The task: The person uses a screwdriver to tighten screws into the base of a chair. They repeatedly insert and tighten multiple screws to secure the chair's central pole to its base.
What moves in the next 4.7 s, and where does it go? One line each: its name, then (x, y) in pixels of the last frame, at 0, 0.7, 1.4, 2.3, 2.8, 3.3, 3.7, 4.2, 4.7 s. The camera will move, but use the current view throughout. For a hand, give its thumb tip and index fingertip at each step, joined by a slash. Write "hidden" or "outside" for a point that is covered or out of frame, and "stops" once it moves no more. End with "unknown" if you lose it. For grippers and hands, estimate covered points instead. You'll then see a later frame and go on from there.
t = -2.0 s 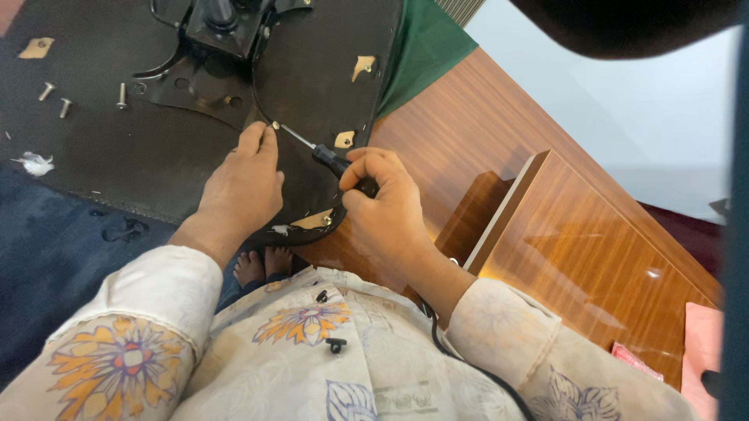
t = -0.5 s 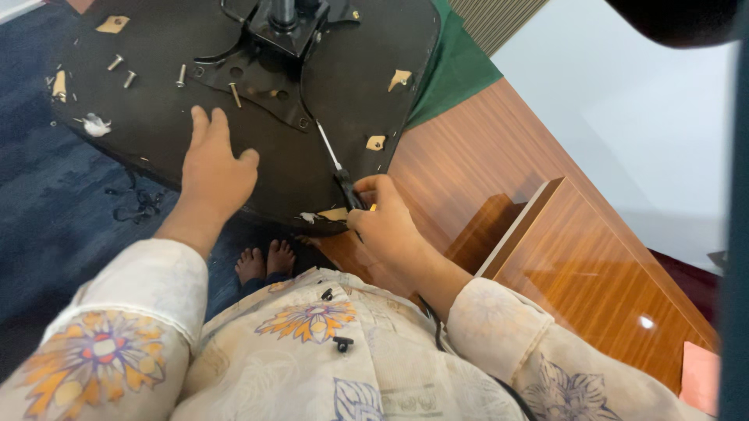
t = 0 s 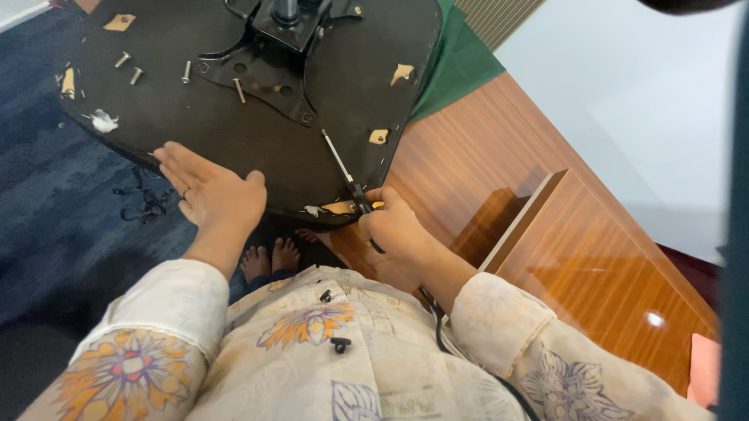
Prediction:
black-handled screwdriver: (355, 189) (357, 189) (354, 183) (351, 175) (336, 184) (337, 193) (332, 195) (329, 190) (300, 118)
black office chair seat with pole: (252, 91) (246, 81) (230, 70) (249, 77) (245, 84) (242, 85) (246, 80) (248, 73) (247, 36)
left hand: (254, 174)/(162, 147) (234, 167)/(181, 168) (134, 127)/(78, 134) (233, 148)/(250, 158) (246, 153)/(252, 163) (263, 164)/(263, 178) (261, 166)/(268, 181) (261, 166)/(255, 185) (268, 165)/(261, 161)
right hand: (367, 228)/(369, 198) (369, 231)/(363, 197) (371, 224)/(365, 190) (361, 219)/(359, 184) (359, 222)/(350, 192) (375, 224)/(360, 199) (369, 221)/(353, 193) (363, 205)/(352, 186) (283, 136)/(289, 91)

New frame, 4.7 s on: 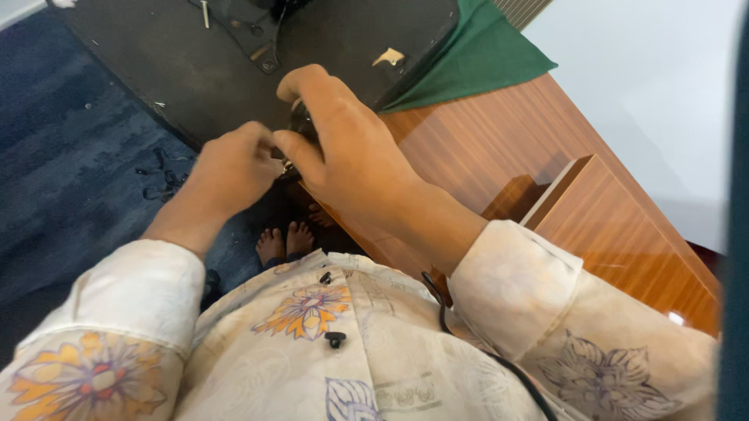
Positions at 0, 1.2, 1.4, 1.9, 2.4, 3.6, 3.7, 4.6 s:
black-handled screwdriver: (300, 120) hidden hidden hidden (237, 170) hidden hidden (259, 133)
left hand: (272, 163)/(265, 159) (278, 176)/(276, 166) (276, 169)/(270, 167) (271, 165)/(264, 160) (283, 180)/(285, 166) (273, 180)/(271, 176) (271, 178)/(272, 175) (278, 182)/(273, 175)
right hand: (283, 139)/(288, 93) (256, 160)/(233, 117) (236, 151)/(252, 122) (252, 147)/(250, 122) (227, 176)/(253, 150) (246, 173)/(275, 144) (252, 174)/(269, 147) (239, 152)/(266, 110)

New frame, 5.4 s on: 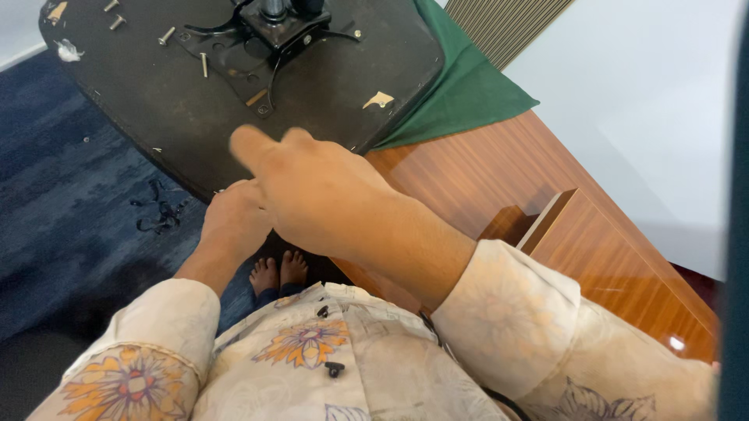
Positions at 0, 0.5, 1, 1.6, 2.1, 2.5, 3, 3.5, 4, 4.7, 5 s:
black-handled screwdriver: hidden hidden hidden (248, 165) (243, 171) (228, 190) (250, 188) (267, 175) (282, 163) (278, 183) hidden
left hand: (275, 203)/(273, 198) (277, 204)/(273, 196) (279, 200)/(271, 201) (274, 204)/(274, 201) (276, 200)/(271, 199) (291, 189)/(283, 167) (282, 206)/(280, 191) (286, 160)/(276, 131) (292, 182)/(294, 143) (291, 186)/(283, 178) (284, 180)/(272, 163)
right hand: (257, 199)/(257, 163) (266, 208)/(247, 184) (249, 198)/(245, 183) (260, 189)/(215, 141) (247, 187)/(223, 147) (253, 203)/(216, 169) (258, 173)/(234, 163) (245, 157)/(268, 137) (281, 172)/(279, 146) (294, 197)/(272, 177) (253, 181)/(267, 153)

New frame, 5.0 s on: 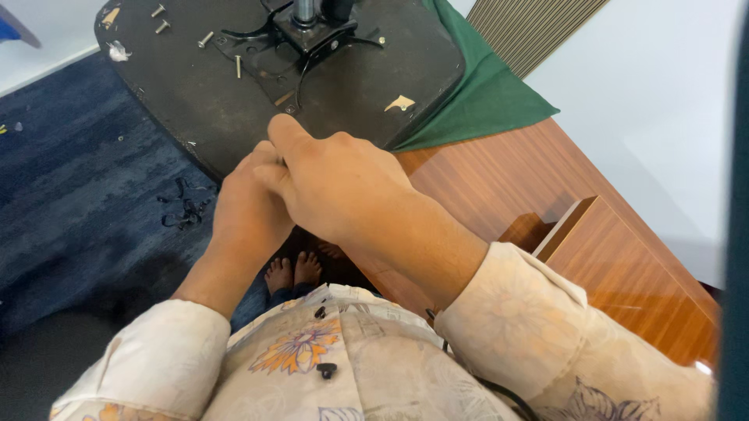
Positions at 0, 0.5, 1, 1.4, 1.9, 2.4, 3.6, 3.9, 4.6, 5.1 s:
left hand: (302, 178)/(291, 161) (309, 177)/(297, 161) (310, 173)/(303, 160) (314, 183)/(305, 171) (310, 187)/(303, 172) (303, 179)/(293, 165) (313, 186)/(305, 165) (303, 180)/(297, 159) stops
right hand: (273, 177)/(287, 150) (275, 182)/(290, 161) (278, 170)/(302, 149) (293, 187)/(291, 158) (303, 190)/(291, 171) (295, 178)/(295, 152) (289, 176)/(306, 155) (291, 185)/(288, 154) (281, 175)/(301, 157) (278, 170)/(302, 147)

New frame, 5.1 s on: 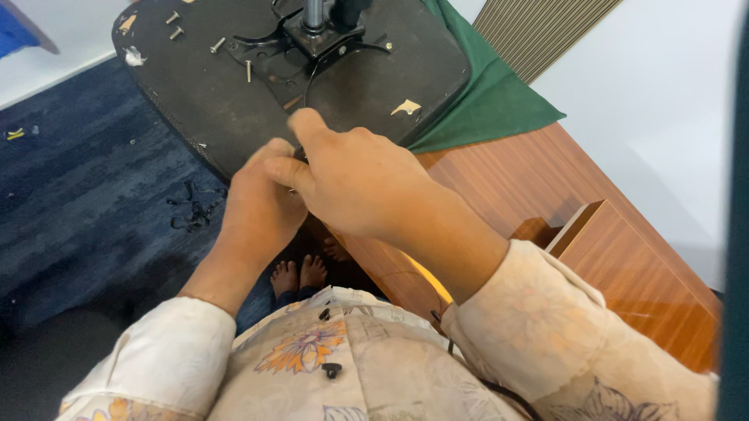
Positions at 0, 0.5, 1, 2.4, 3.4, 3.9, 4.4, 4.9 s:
black-handled screwdriver: (300, 156) (300, 164) (299, 175) (309, 164) (297, 158) (296, 164) (295, 169) (297, 188)
left hand: (306, 178)/(297, 165) (313, 186)/(308, 163) (312, 189)/(311, 172) (312, 190)/(311, 162) (316, 189)/(312, 160) (323, 199)/(317, 180) (318, 195)/(302, 183) (324, 212)/(318, 200)
right hand: (283, 172)/(307, 149) (294, 183)/(303, 165) (300, 190)/(295, 163) (288, 178)/(307, 167) (287, 171)/(285, 150) (305, 198)/(301, 158) (278, 178)/(306, 141) (281, 197)/(291, 167)

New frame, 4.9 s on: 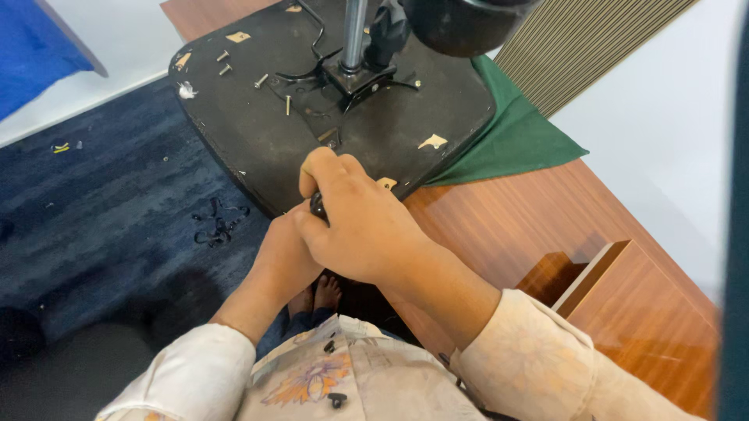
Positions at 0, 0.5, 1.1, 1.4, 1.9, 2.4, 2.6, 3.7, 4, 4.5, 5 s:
black-handled screwdriver: (318, 206) (330, 211) (330, 197) (324, 194) (336, 170) (331, 178) (331, 169) (315, 189) (321, 196) hidden hidden
left hand: (340, 228)/(335, 216) (345, 229)/(334, 204) (331, 211)/(336, 182) (329, 215)/(333, 176) (335, 205)/(327, 164) (336, 206)/(322, 171) (333, 201)/(323, 165) (333, 197)/(336, 174) (332, 201)/(328, 185) (331, 207)/(323, 196) (327, 201)/(320, 187)
right hand: (303, 214)/(314, 186) (307, 240)/(312, 205) (320, 218)/(323, 187) (322, 213)/(307, 174) (339, 184)/(323, 154) (326, 185)/(317, 165) (326, 182)/(322, 155) (321, 197)/(322, 168) (316, 179)/(336, 160) (317, 216)/(304, 203) (290, 188)/(308, 177)

